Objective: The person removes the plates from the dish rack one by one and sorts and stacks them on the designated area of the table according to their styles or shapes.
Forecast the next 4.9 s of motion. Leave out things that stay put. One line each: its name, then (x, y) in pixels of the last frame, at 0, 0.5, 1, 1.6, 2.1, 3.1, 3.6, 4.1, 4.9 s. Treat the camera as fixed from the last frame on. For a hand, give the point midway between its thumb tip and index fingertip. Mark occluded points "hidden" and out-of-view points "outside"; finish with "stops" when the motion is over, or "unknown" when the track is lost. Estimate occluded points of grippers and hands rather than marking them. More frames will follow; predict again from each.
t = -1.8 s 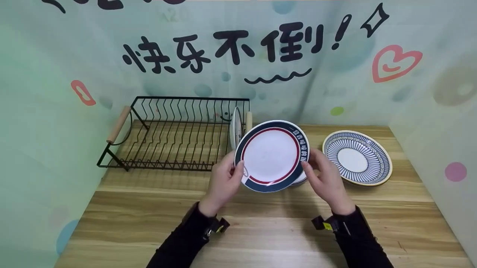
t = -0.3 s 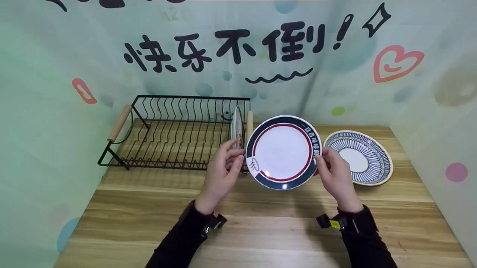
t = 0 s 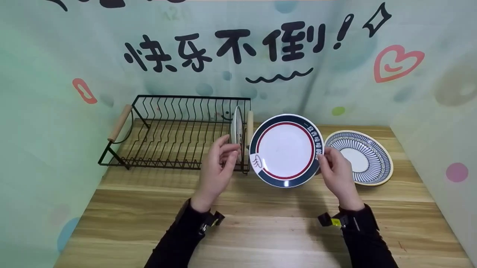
white plate with navy rim and red ring: (286, 150) (289, 149) (291, 149) (292, 151) (293, 153) (293, 158) stops
left hand: (232, 139) (229, 137) (227, 136) (227, 136) (227, 136) (228, 137) (228, 137) (231, 134) (233, 127)
right hand: (317, 148) (319, 148) (320, 149) (319, 152) (319, 152) (319, 157) (318, 160) (318, 161) (314, 162)

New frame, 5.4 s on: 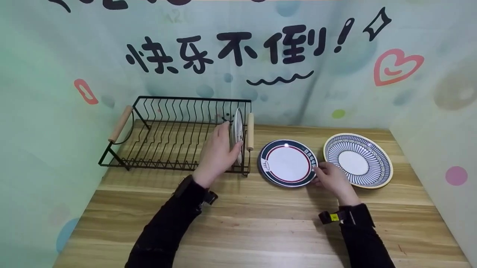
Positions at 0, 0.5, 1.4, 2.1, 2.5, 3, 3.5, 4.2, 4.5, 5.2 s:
left hand: (233, 125) (233, 123) (236, 122) (238, 132) (238, 134) (235, 136) (235, 135) (235, 133) (235, 132) (227, 125)
right hand: (314, 162) (317, 156) (317, 150) (314, 149) (314, 149) (313, 149) (310, 151) stops

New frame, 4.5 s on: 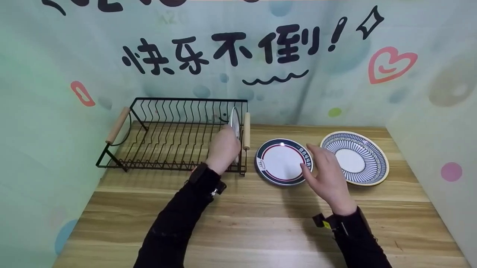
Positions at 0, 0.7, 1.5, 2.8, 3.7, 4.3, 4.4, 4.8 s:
white plate with orange sunburst design: (235, 133) (231, 130) (220, 113) (239, 115) (251, 128) (256, 135) (259, 137) (266, 143)
left hand: (231, 132) (224, 125) (207, 113) (217, 122) (226, 131) (231, 136) (233, 138) (240, 142)

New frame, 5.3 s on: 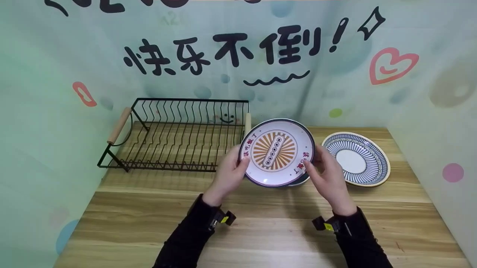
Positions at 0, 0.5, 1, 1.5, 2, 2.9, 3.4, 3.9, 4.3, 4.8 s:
white plate with orange sunburst design: (277, 153) (281, 157) (283, 157) (286, 156) (289, 152) (293, 151) (293, 155) (293, 159) (292, 161) (291, 163)
left hand: (249, 147) (253, 150) (254, 151) (254, 151) (251, 149) (242, 143) (239, 140) (239, 142) stops
right hand: (306, 148) (308, 152) (309, 153) (312, 151) (316, 149) (317, 149) (316, 154) (315, 159) (314, 161) (311, 161)

